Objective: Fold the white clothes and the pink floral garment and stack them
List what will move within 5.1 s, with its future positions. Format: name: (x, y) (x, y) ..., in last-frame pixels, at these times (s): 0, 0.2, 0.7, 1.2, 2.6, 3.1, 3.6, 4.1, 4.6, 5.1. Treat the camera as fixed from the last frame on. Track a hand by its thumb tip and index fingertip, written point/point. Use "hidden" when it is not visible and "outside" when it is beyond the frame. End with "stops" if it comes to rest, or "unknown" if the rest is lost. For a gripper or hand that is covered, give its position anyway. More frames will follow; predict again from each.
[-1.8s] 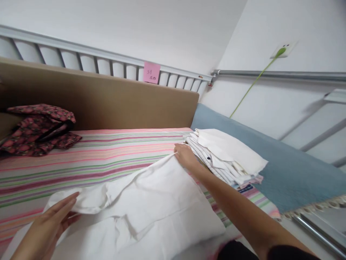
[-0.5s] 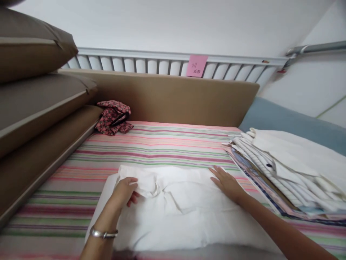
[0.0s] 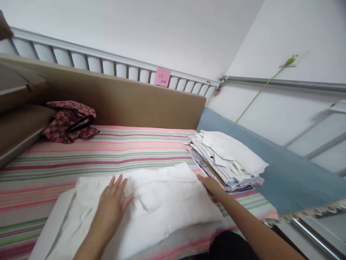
white collared shirt: (141, 213) (145, 210) (143, 206) (102, 220) (98, 226) (100, 214) (152, 199) (162, 210) (154, 212) (156, 204)
left hand: (129, 194)/(125, 180) (146, 199)/(141, 181) (160, 201)/(154, 184) (42, 203)/(49, 197) (55, 214)/(45, 220) (68, 194)/(62, 191) unknown
right hand: (197, 177)/(197, 180) (193, 175)/(192, 183) (185, 163)/(187, 160) (89, 192)/(95, 188) (133, 180)/(135, 177) (130, 175)/(130, 172) (190, 195)/(183, 189) (194, 189)/(185, 185) (166, 192)/(162, 183) (170, 183)/(164, 176)

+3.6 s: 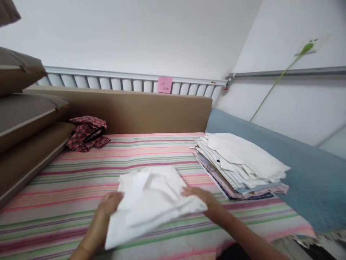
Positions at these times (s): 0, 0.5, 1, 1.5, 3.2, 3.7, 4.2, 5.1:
white collared shirt: (152, 202) (164, 214) (157, 216) (159, 207) (167, 208) (155, 215) (156, 219) (158, 216)
right hand: (190, 199)/(183, 194) (196, 194)/(187, 189) (169, 197)/(166, 188) (173, 188)/(167, 180) (162, 196)/(156, 196) (139, 182)/(137, 183) (134, 184)/(132, 184) (136, 186)/(135, 175)

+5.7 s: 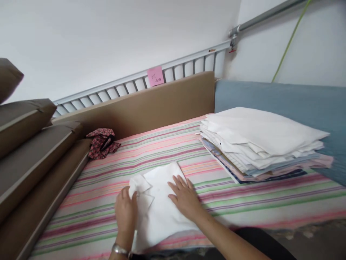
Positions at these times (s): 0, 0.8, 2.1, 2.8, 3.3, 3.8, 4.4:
left hand: (139, 191)/(135, 187) (160, 181)/(157, 171) (126, 242)/(128, 230) (131, 228)/(133, 226) (130, 215)/(133, 216) (124, 223)/(127, 220) (160, 217)/(155, 200)
right hand: (170, 194)/(168, 182) (172, 193)/(170, 182) (167, 227)/(160, 209) (148, 212)/(151, 214) (146, 217)/(148, 215) (145, 242)/(142, 230) (185, 199)/(187, 203)

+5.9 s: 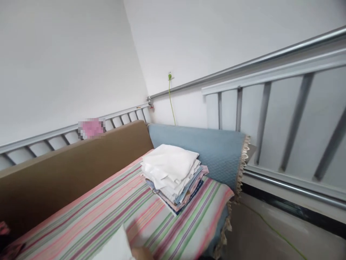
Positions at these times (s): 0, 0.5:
white collared shirt: (115, 248) (144, 176)
right hand: outside (168, 165)/(162, 160)

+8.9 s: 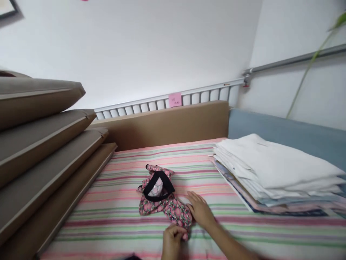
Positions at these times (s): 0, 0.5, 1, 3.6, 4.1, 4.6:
pink floral garment: (162, 199) (167, 208) (170, 209) outside (239, 250) (174, 138)
left hand: (183, 233)/(188, 238) (189, 253)/(196, 258) (166, 254)/(167, 250) (199, 258)/(204, 242) (107, 239)/(119, 225) (90, 152)/(88, 141)
right hand: (189, 204)/(184, 195) (181, 189)/(175, 179) (194, 223)/(187, 217) unknown

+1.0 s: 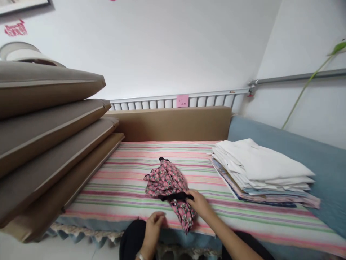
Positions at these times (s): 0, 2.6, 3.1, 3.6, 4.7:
pink floral garment: (170, 188) (257, 234) (221, 205) (181, 131) (177, 182)
left hand: (166, 216)/(166, 215) (192, 213)/(197, 205) (128, 192)/(137, 185) (115, 133)/(113, 124) (136, 181)/(139, 181)

